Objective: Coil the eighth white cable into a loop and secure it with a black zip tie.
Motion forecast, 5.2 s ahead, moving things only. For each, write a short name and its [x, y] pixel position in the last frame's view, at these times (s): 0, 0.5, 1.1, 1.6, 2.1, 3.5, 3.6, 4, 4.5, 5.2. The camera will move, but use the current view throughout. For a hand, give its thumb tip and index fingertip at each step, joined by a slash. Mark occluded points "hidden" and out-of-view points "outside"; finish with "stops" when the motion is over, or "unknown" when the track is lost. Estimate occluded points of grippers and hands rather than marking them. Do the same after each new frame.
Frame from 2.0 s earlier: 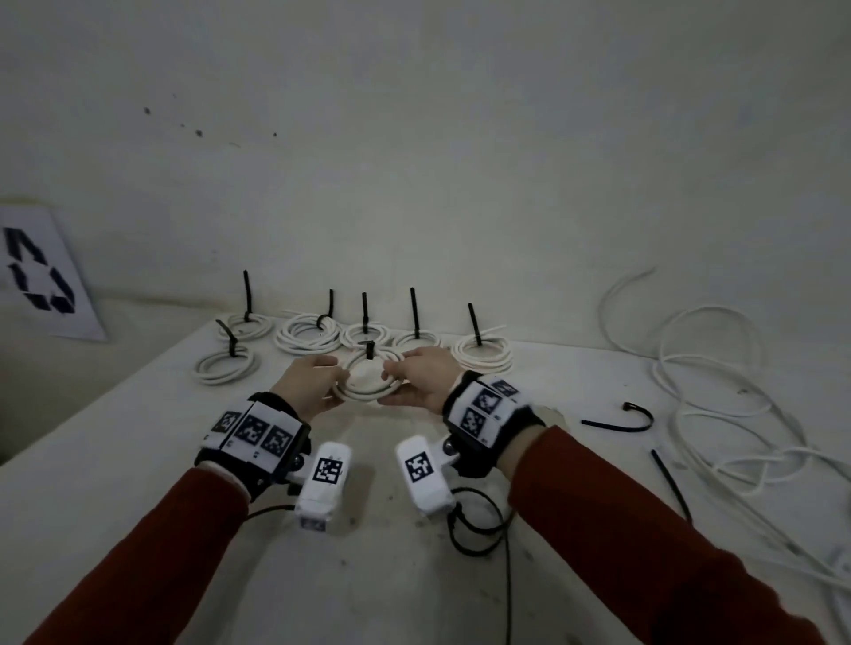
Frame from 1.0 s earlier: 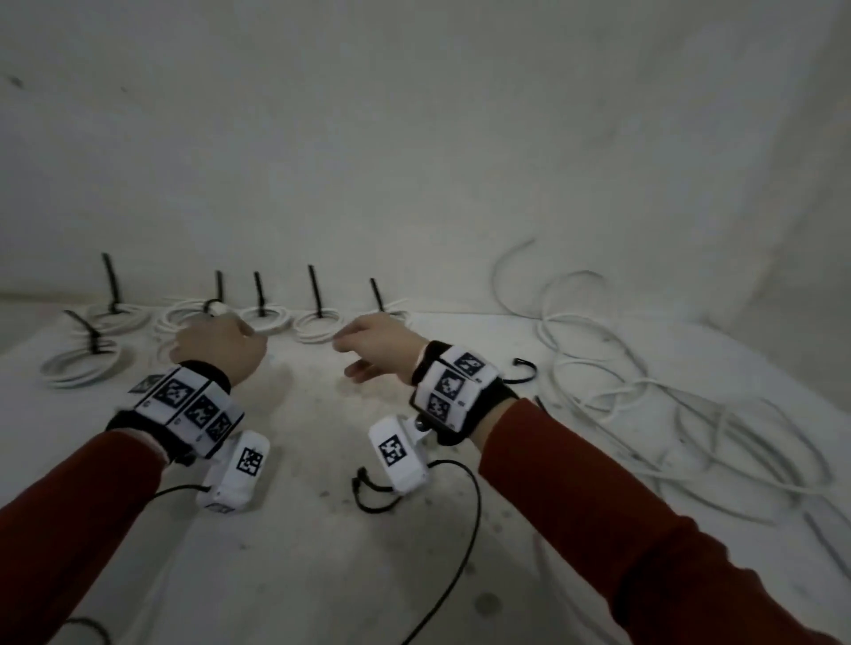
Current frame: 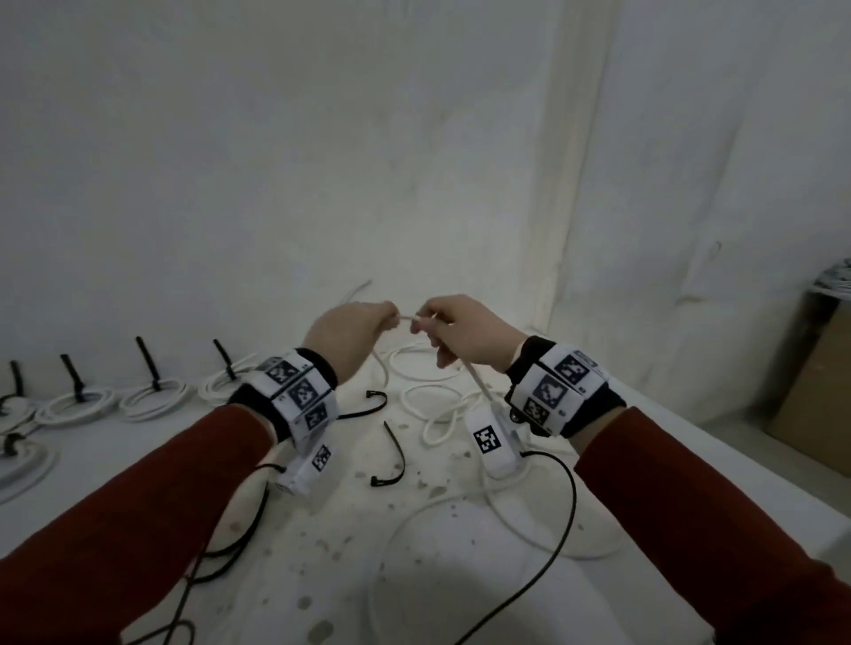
white cable: [415, 326] [256, 289] [258, 217] [275, 223] [353, 267] [419, 213] [423, 206] [396, 212] [404, 230] [498, 106]
left hand: [391, 316]/[393, 318] [174, 196]/[191, 212] [205, 254]/[212, 259] [186, 266]/[210, 276] [235, 322]/[279, 303] [326, 269]/[330, 280] [335, 266]/[339, 272] [330, 221]/[327, 227] [344, 171]/[360, 192] [306, 181]/[320, 199]
right hand: [420, 317]/[416, 334] [411, 262]/[442, 308] [378, 196]/[373, 228] [441, 130]/[414, 96] [325, 197]/[316, 199] [473, 58]/[447, 48] [423, 66]/[402, 82] [353, 213]/[378, 246] [408, 149]/[451, 198] [558, 28]/[552, 83]

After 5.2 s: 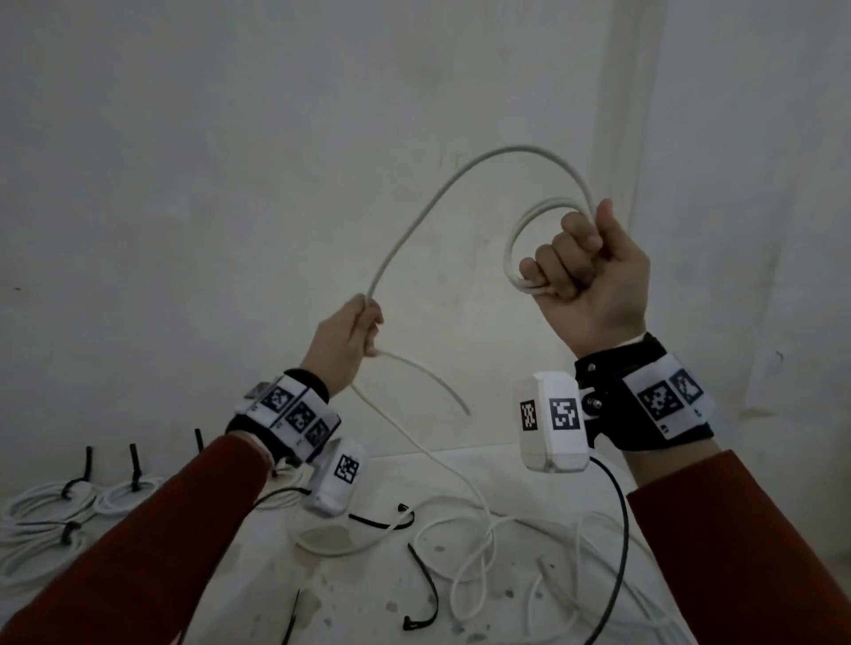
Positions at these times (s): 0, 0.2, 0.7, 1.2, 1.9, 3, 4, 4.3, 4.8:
white cable: [539, 239] [523, 251] [476, 283] [429, 321] [401, 335] [447, 388] [419, 408] [431, 351] [399, 346]
left hand: [368, 306]/[378, 322] [335, 254]/[345, 276] [329, 427]/[313, 405] [295, 351]/[301, 378] [351, 430]/[362, 439] [282, 392]/[306, 402] [330, 402]/[342, 426] [358, 406]/[364, 393] [366, 416]/[346, 427]
right hand: [591, 204]/[588, 250] [568, 217]/[561, 258] [518, 251]/[523, 289] [457, 284]/[467, 323] [367, 359]/[375, 375] [465, 333]/[487, 385] [446, 353]/[461, 401] [466, 323]/[462, 355] [397, 309]/[392, 311]

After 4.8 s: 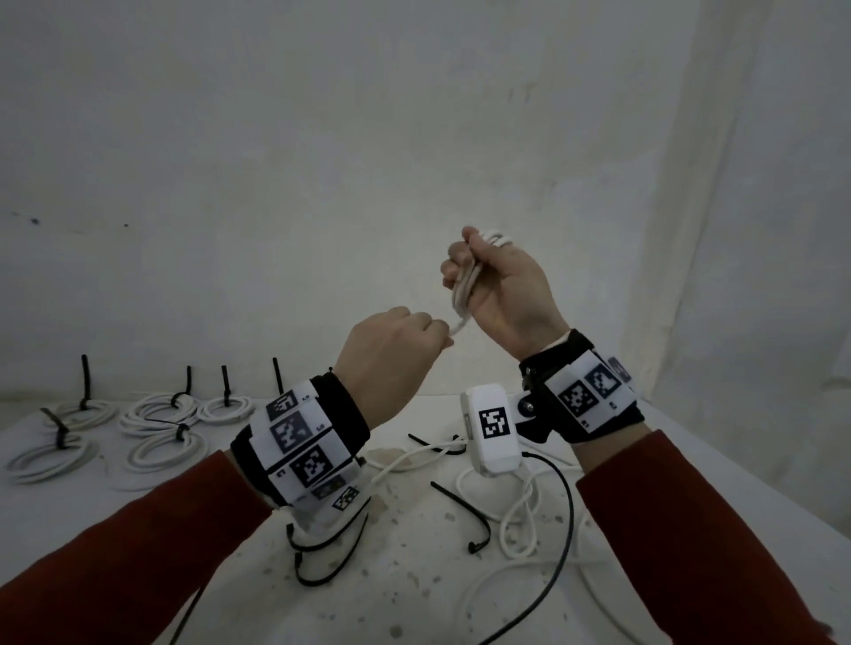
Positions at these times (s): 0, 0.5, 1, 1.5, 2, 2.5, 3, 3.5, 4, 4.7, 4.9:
white cable: [473, 277] [454, 313] [436, 382] [436, 395] [350, 328] [385, 344] [387, 354] [401, 381] [404, 400] [350, 444] [332, 465]
left hand: [438, 342]/[421, 351] [448, 348]/[419, 344] [426, 365]/[428, 345] [410, 347]/[411, 378] [301, 301]/[320, 325] [338, 324]/[359, 335] [339, 311]/[362, 338] [372, 335]/[388, 358] [385, 341]/[415, 351] [332, 396]/[328, 409] [320, 418]/[316, 431]
right hand: [472, 241]/[468, 241] [426, 291]/[432, 330] [446, 294]/[445, 377] [476, 279]/[441, 323] [466, 323]/[446, 339] [464, 326]/[473, 329] [426, 349]/[406, 342] [409, 358]/[403, 344] [404, 375]/[410, 369] [388, 414]/[386, 423] [431, 469]/[428, 466]

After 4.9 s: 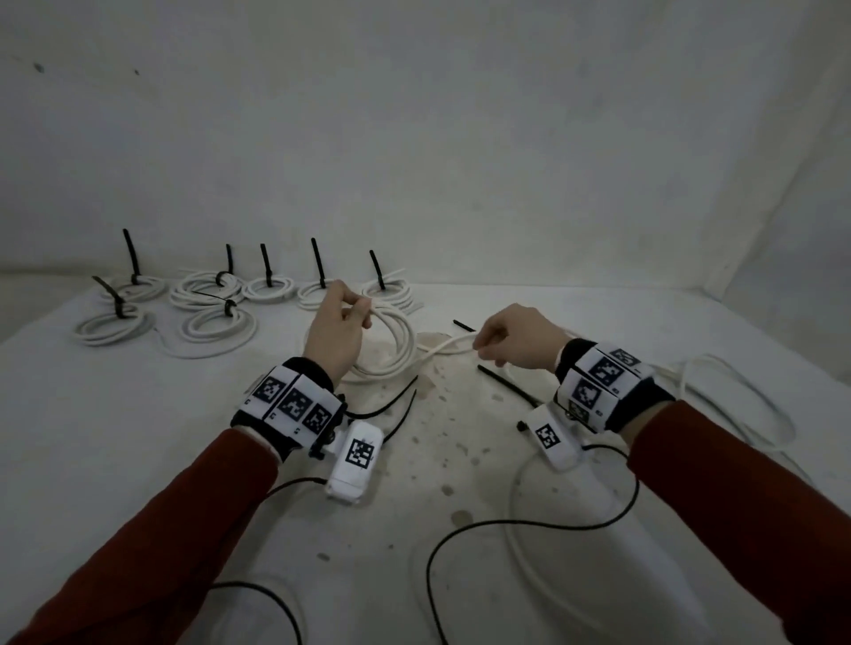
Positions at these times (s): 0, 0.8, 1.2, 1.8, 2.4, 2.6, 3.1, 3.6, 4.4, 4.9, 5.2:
white cable: [379, 342] [390, 347] [392, 339] [363, 296] [413, 311] [418, 320] [436, 327] [433, 317] [422, 332] [418, 331] [400, 276]
black zip tie: [513, 387] [513, 387] [467, 383] [334, 239] [380, 187] [388, 163] [423, 163] [416, 143] [412, 156] [418, 179] [406, 162]
left hand: [364, 295]/[361, 307] [375, 302]/[372, 314] [371, 296]/[366, 308] [336, 258]/[331, 272] [401, 260]/[396, 270] [413, 271]/[402, 283] [422, 275]/[399, 286] [415, 268]/[393, 276] [420, 288]/[395, 294] [428, 297]/[409, 307] [406, 285]/[399, 287]
right hand: [479, 352]/[477, 349] [466, 378]/[477, 375] [480, 436]/[472, 416] [405, 313]/[405, 296] [417, 256]/[424, 244] [421, 258]/[420, 254] [439, 242]/[445, 226] [440, 262]/[446, 254] [433, 240]/[442, 267] [443, 251]/[441, 216] [424, 261]/[436, 290]

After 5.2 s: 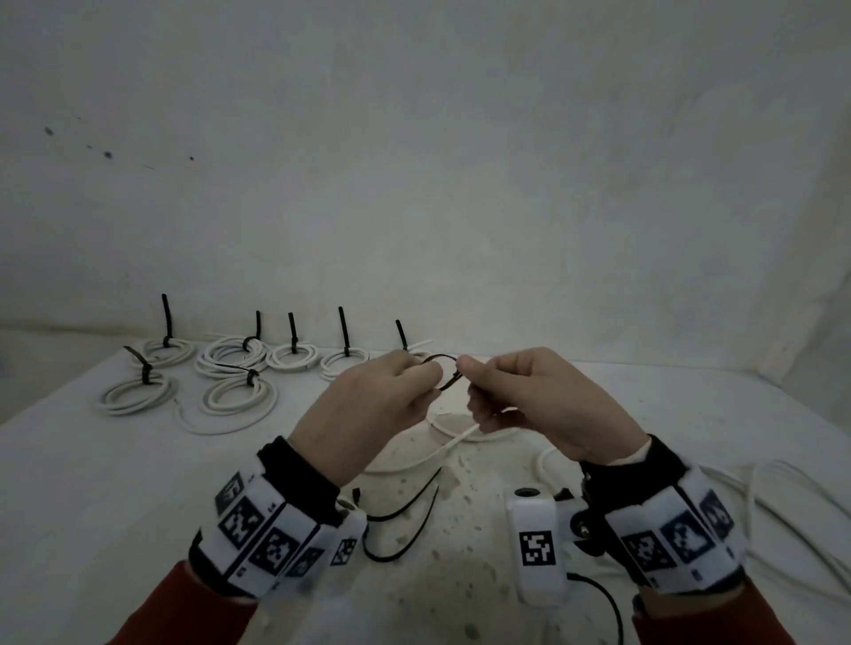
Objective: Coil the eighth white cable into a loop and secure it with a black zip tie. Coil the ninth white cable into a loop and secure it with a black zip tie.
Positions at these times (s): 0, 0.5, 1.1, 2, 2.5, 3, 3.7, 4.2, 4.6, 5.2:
white cable: [428, 376] [409, 369] [420, 365] [402, 357] [404, 361] [390, 373] [342, 393] [299, 394] [299, 400] [318, 408]
black zip tie: [448, 370] [439, 355] [441, 375] [431, 357] [434, 364] [426, 359] [352, 348] [306, 357] [308, 366] [329, 371]
long white cable: [725, 479] [725, 479] [725, 479] [725, 479] [725, 479] [725, 479] [725, 479] [725, 479] [725, 479] [392, 425]
left hand: [435, 386]/[427, 388] [437, 367]/[419, 375] [418, 366]/[423, 359] [424, 360]/[426, 335] [420, 365]/[435, 337] [405, 349]/[413, 337] [307, 385]/[313, 389] [282, 401]/[273, 410] [283, 402]/[285, 389] [299, 407]/[295, 399]
right hand: [454, 361]/[467, 393] [447, 364]/[434, 372] [442, 367]/[414, 389] [440, 354]/[427, 368] [439, 358]/[447, 369] [442, 346]/[417, 378] [355, 385]/[363, 379] [318, 391]/[322, 386] [305, 434]/[335, 404] [380, 411]/[395, 420]

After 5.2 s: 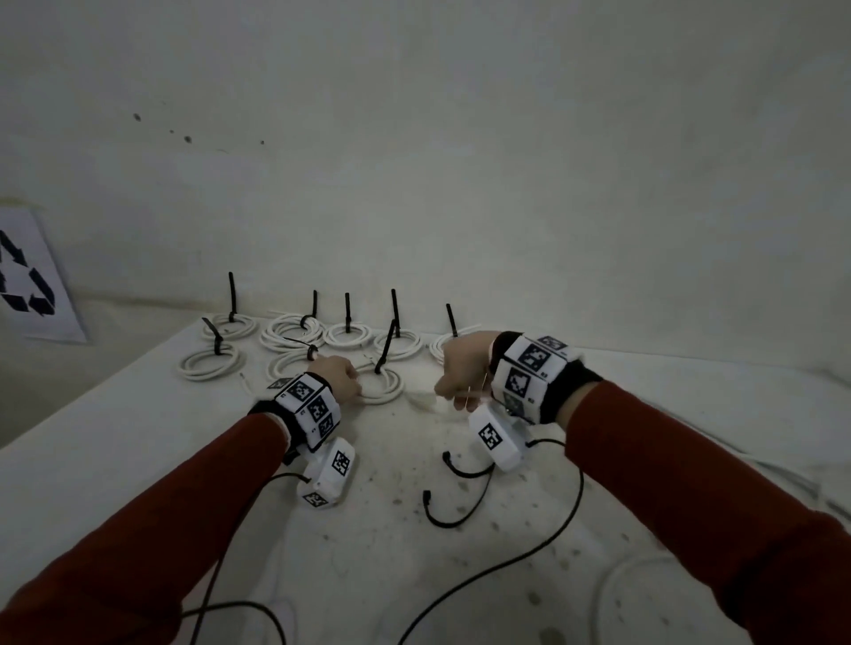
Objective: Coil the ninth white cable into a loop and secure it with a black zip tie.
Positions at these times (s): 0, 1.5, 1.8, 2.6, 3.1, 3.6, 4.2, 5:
long white cable: [472, 396] [616, 275] [632, 279] [718, 256] [763, 246] [769, 227] [603, 173] [573, 121]
left hand: [357, 383]/[351, 375] [570, 157]/[560, 188] [531, 119]/[534, 151] [382, 180]/[390, 205] [318, 285]/[321, 310] [345, 344]/[339, 352] [651, 177]/[612, 179] [466, 186]/[457, 229]
right hand: [439, 389]/[453, 398] [591, 143]/[589, 151] [633, 209]/[624, 207] [757, 234]/[731, 256] outside/[847, 252] [833, 157]/[807, 169] [611, 72]/[599, 92] [695, 59]/[695, 59]

